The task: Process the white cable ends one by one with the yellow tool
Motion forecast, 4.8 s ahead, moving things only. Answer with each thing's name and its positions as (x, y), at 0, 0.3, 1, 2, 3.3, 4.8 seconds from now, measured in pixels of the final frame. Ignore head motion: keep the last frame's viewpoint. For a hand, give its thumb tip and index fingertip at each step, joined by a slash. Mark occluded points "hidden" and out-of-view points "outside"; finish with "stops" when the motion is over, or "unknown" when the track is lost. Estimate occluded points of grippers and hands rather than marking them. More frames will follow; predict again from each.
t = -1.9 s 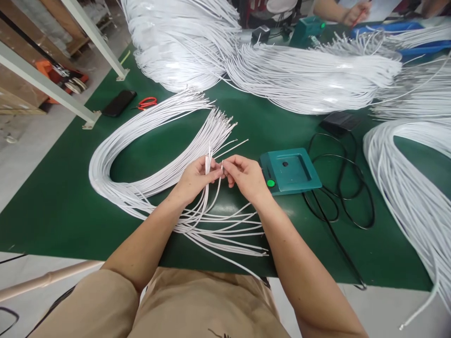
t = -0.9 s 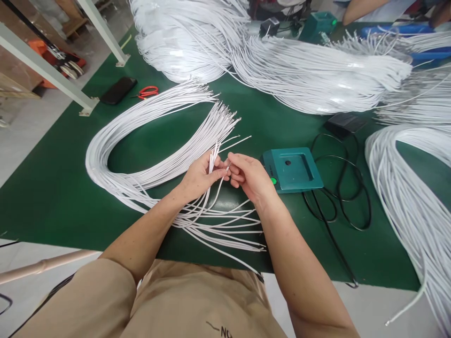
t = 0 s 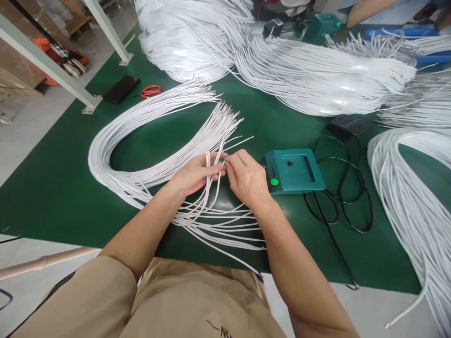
left hand: (226, 167)/(228, 157) (228, 170)/(227, 158) (229, 176)/(229, 164) (226, 168)/(226, 155) (228, 168)/(216, 164) (229, 168)/(234, 154)
right hand: (229, 162)/(223, 167) (247, 165)/(243, 165) (254, 167)/(246, 171) (210, 207)/(208, 209) (232, 157)/(231, 160) (234, 155)/(231, 160)

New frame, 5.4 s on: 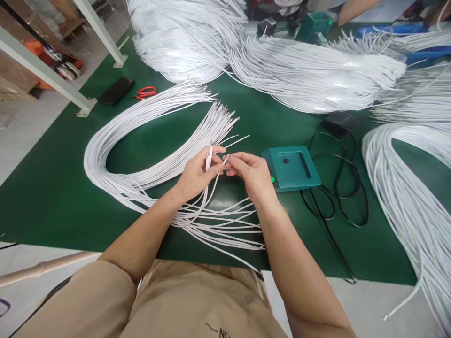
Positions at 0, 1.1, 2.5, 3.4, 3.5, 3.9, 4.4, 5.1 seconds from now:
left hand: (224, 166)/(225, 152) (225, 169)/(225, 158) (221, 165)/(223, 164) (229, 169)/(211, 167) (228, 170)/(211, 168) (227, 171)/(212, 170) (224, 168)/(227, 155) (226, 173)/(225, 162)
right hand: (228, 156)/(225, 159) (242, 165)/(240, 164) (213, 216)/(212, 217) (227, 159)/(233, 167) (228, 156)/(230, 165) (229, 152)/(226, 165) (227, 158)/(224, 163) (249, 167)/(243, 168)

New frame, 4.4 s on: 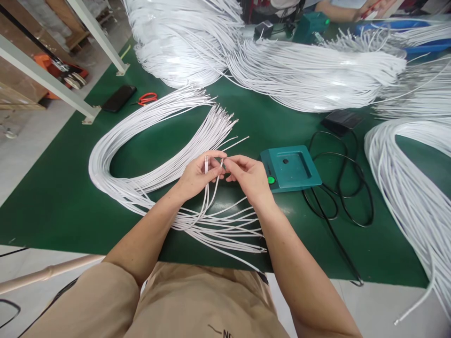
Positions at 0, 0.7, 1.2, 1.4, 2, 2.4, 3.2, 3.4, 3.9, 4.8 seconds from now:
left hand: (223, 169)/(226, 157) (225, 175)/(225, 164) (227, 177)/(227, 166) (226, 176)/(224, 165) (222, 179)/(226, 170) (227, 185)/(227, 158) (226, 175)/(226, 155) (227, 178)/(228, 154) (224, 176)/(227, 153) (224, 174)/(225, 152)
right hand: (226, 160)/(223, 165) (249, 168)/(243, 170) (252, 161)/(251, 153) (260, 157)/(261, 143) (215, 203)/(222, 212) (217, 167)/(222, 170) (227, 162)/(228, 168) (230, 154)/(226, 167) (231, 154)/(225, 167) (227, 162)/(224, 161)

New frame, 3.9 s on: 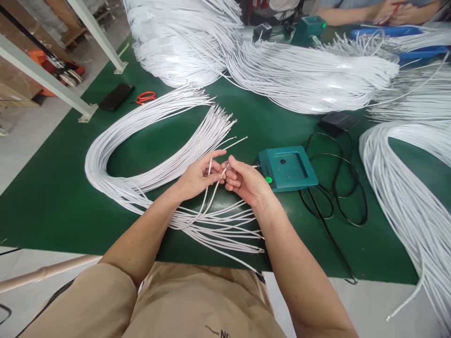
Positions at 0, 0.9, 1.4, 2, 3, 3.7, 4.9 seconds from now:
left hand: (223, 176)/(226, 153) (222, 173)/(224, 152) (222, 173)/(222, 151) (222, 174)/(223, 152) (223, 173)/(227, 153) (221, 173)/(221, 160) (221, 176)/(220, 161)
right hand: (230, 154)/(224, 167) (226, 162)/(223, 161) (230, 160)/(227, 159) (223, 160)/(224, 162) (218, 164)/(221, 165) (241, 164)/(236, 160) (244, 161)/(242, 153)

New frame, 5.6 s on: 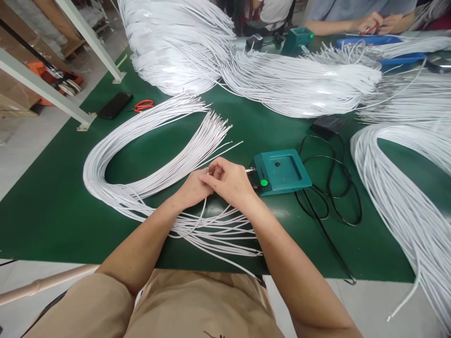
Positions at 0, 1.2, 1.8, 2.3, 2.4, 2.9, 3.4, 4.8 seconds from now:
small bunch of white cables: (205, 202) (208, 194) (208, 194) (210, 196) (210, 196) (214, 198) (207, 198) (201, 239)
left hand: (217, 182)/(218, 181) (219, 178)/(220, 153) (218, 176)/(221, 160) (218, 179)/(218, 164) (219, 180)/(219, 165) (223, 184)/(221, 170) (218, 180)/(218, 166) (179, 216)/(182, 190)
right hand: (205, 173)/(209, 172) (224, 155)/(218, 168) (217, 163)/(216, 166) (238, 170)/(236, 172) (241, 172)/(236, 173) (242, 169)/(238, 168) (274, 150)/(275, 143) (306, 160)/(295, 161)

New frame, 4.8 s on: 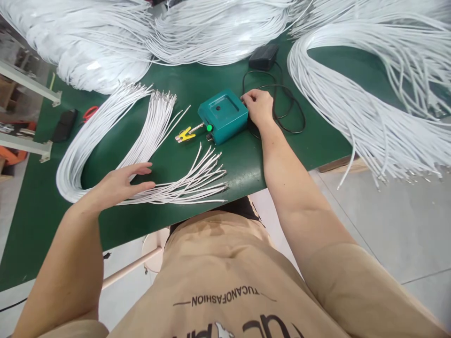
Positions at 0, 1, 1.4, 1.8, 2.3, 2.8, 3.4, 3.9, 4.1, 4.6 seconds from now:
small bunch of white cables: hidden (102, 140) (102, 140) (96, 128) (133, 125) (132, 123) (127, 112) (134, 113) (99, 81) (90, 94)
left hand: (155, 183)/(153, 165) (141, 169)/(141, 158) (159, 156)/(147, 143) (148, 142)/(141, 133) (175, 150)/(165, 144) (178, 148)/(170, 142) (167, 144)/(170, 140) (172, 143)/(175, 141) (162, 130)/(164, 134) (169, 117)/(170, 121)
right hand: (248, 93)/(242, 100) (246, 95)/(243, 100) (246, 93)/(244, 99) (247, 92)/(244, 97) (245, 88)/(242, 93) (245, 89)/(243, 94) (245, 90)/(243, 95) (244, 90)/(242, 95) (248, 87)/(246, 91) (172, 102)/(166, 106)

